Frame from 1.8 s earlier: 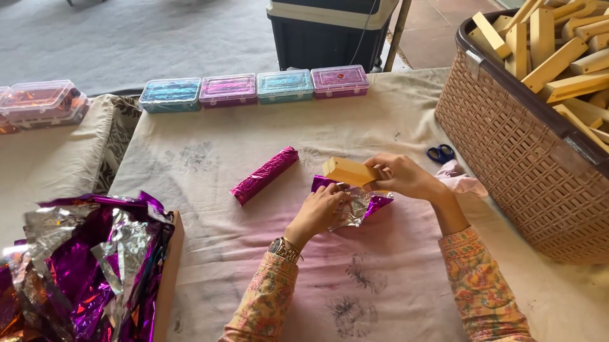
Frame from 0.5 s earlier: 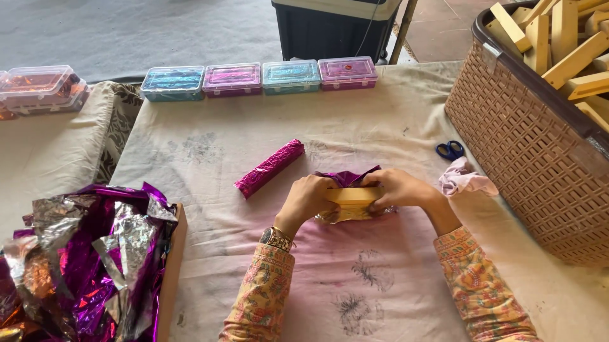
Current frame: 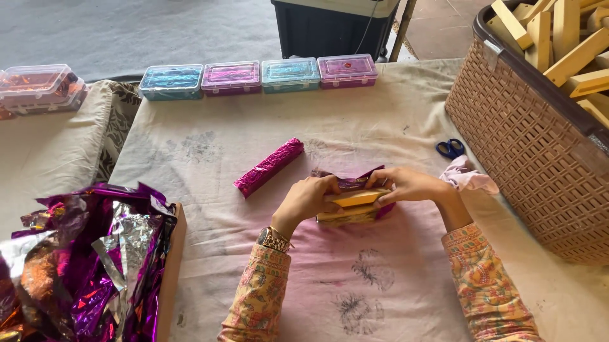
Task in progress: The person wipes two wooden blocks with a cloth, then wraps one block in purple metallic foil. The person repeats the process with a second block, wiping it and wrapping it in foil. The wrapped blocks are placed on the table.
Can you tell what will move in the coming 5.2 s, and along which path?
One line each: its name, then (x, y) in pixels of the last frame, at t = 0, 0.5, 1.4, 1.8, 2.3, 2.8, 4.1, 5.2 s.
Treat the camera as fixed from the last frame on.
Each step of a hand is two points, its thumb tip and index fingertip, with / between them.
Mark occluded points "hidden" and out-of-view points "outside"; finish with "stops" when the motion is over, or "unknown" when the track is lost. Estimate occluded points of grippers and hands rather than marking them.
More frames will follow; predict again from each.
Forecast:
purple metallic foil sheet: (353, 198) (355, 201) (356, 200) (354, 201) (354, 188) (355, 189) (345, 180) (350, 179)
left hand: (340, 210)/(335, 192) (344, 217)/(337, 195) (345, 215)/(344, 195) (351, 215)/(338, 195) (347, 212)/(347, 185) (347, 207)/(347, 193) (344, 189)/(339, 182) (344, 200)/(340, 184)
right hand: (377, 204)/(368, 187) (378, 216)/(366, 189) (380, 212)/(371, 192) (377, 203)/(364, 189) (384, 225)/(373, 175) (377, 206)/(372, 192) (367, 198)/(360, 182) (384, 173)/(384, 169)

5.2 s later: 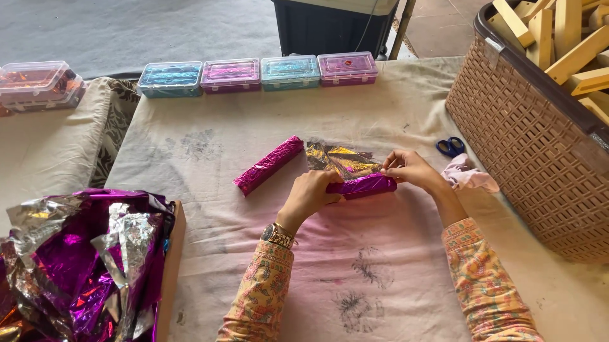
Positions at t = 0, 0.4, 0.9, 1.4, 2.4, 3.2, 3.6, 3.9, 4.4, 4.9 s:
left hand: (344, 198)/(340, 182) (344, 195)/(339, 181) (336, 201)/(338, 173) (338, 199)/(336, 167) (334, 177)/(325, 168) (331, 178)/(327, 171) (333, 178)/(333, 175) stops
right hand: (384, 171)/(384, 168) (372, 193)/(364, 175) (368, 183)/(360, 171) (369, 195)/(369, 175) (377, 196)/(370, 175) (374, 172)/(376, 140) (377, 173)/(374, 165) (382, 169)/(377, 163) (387, 172)/(378, 161) (373, 184)/(365, 177)

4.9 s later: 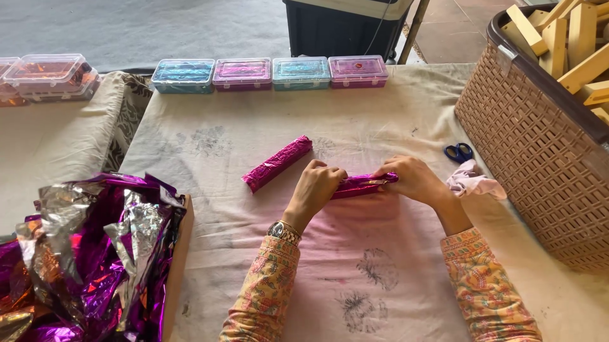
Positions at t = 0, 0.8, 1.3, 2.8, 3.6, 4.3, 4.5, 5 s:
purple metallic foil sheet: (358, 185) (359, 185) (357, 186) (309, 172) (293, 168) stops
pale pink cloth: (475, 181) (475, 181) (475, 181) (475, 181) (475, 181) (475, 181) (460, 194) (438, 179)
left hand: (343, 177)/(344, 177) (342, 180)/(340, 180) (340, 177)/(343, 179) (303, 186)/(293, 172) (284, 177)/(275, 172) (301, 182)/(278, 158) (336, 166)/(322, 145) (427, 213)/(416, 143)
right hand: (382, 186)/(375, 178) (383, 181)/(379, 173) (381, 193)/(378, 180) (382, 167)/(380, 155) (383, 167)/(382, 159) (387, 169)/(386, 161) (420, 174)/(418, 160) (436, 190)/(429, 179)

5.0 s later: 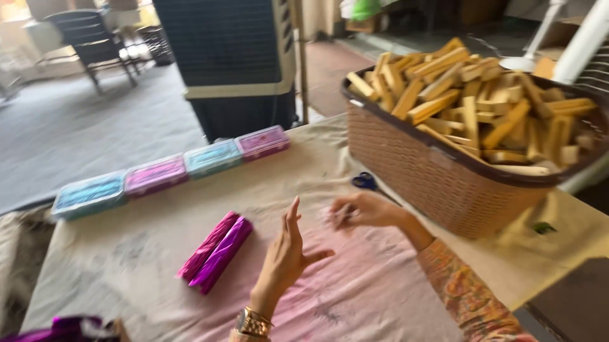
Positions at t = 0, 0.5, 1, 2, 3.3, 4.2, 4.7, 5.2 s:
pale pink cloth: (337, 216) (335, 263) stops
slotted wooden block: hidden hidden hidden hidden hidden (548, 97) (534, 84) (306, 226)
left hand: (332, 251)/(298, 199) (324, 252)/(321, 253) (325, 256)/(322, 257) (324, 256)/(321, 256) (325, 256)/(321, 256) (325, 255)/(322, 256) (327, 254)/(322, 256) (331, 259)/(328, 257)
right hand: (341, 225)/(333, 218) (478, 76)/(476, 72) (486, 96)/(487, 104) (529, 145)/(509, 123) (528, 136)/(508, 95) (523, 120)/(519, 102) (566, 71)/(562, 67) (330, 204)/(325, 203)

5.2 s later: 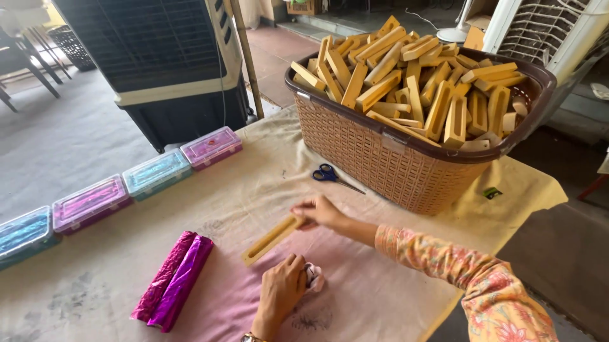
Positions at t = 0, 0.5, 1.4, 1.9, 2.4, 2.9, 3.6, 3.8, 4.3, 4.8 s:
pale pink cloth: (313, 277) (318, 278) (318, 284) (314, 282) (315, 280) (313, 288) (287, 279) (275, 278) (279, 280) (286, 239)
slotted wooden block: hidden hidden hidden hidden (499, 91) (302, 165) (266, 259) (276, 262) (273, 249) (268, 256)
left hand: (305, 270)/(301, 268) (308, 271)/(304, 269) (307, 274)/(304, 273) (305, 272)/(302, 271) (304, 270)/(301, 269) (304, 277)/(300, 276) (272, 260)/(261, 247) (271, 270)/(259, 248) (255, 274)/(254, 263) (263, 281)/(255, 265)
right hand: (296, 210)/(291, 210) (468, 90)/(463, 85) (472, 129)/(461, 95) (481, 130)/(476, 94) (501, 85)/(512, 79) (358, 154)/(345, 151) (278, 261)/(271, 244) (278, 266)/(268, 253) (285, 289)/(273, 279) (296, 244)/(285, 235)

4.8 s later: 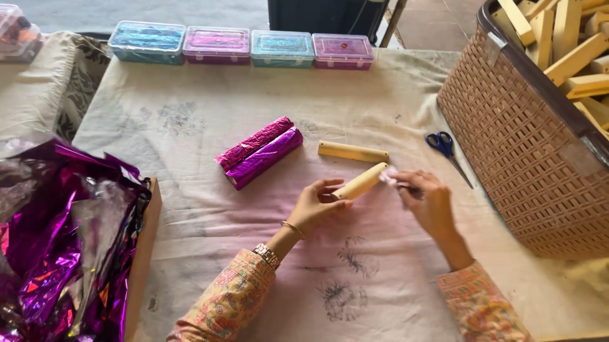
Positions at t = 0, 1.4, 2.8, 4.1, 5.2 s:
pale pink cloth: (391, 178) (350, 193) (393, 177) (360, 190) (390, 176)
slotted wooden block: (361, 182) (371, 186) (367, 192) (372, 188) (365, 188)
left hand: (345, 200)/(342, 182) (347, 211)/(337, 182) stops
right hand: (397, 188)/(392, 173) (356, 217)/(340, 196) (391, 193)/(383, 173) (360, 213)/(352, 191) (399, 184)/(393, 170)

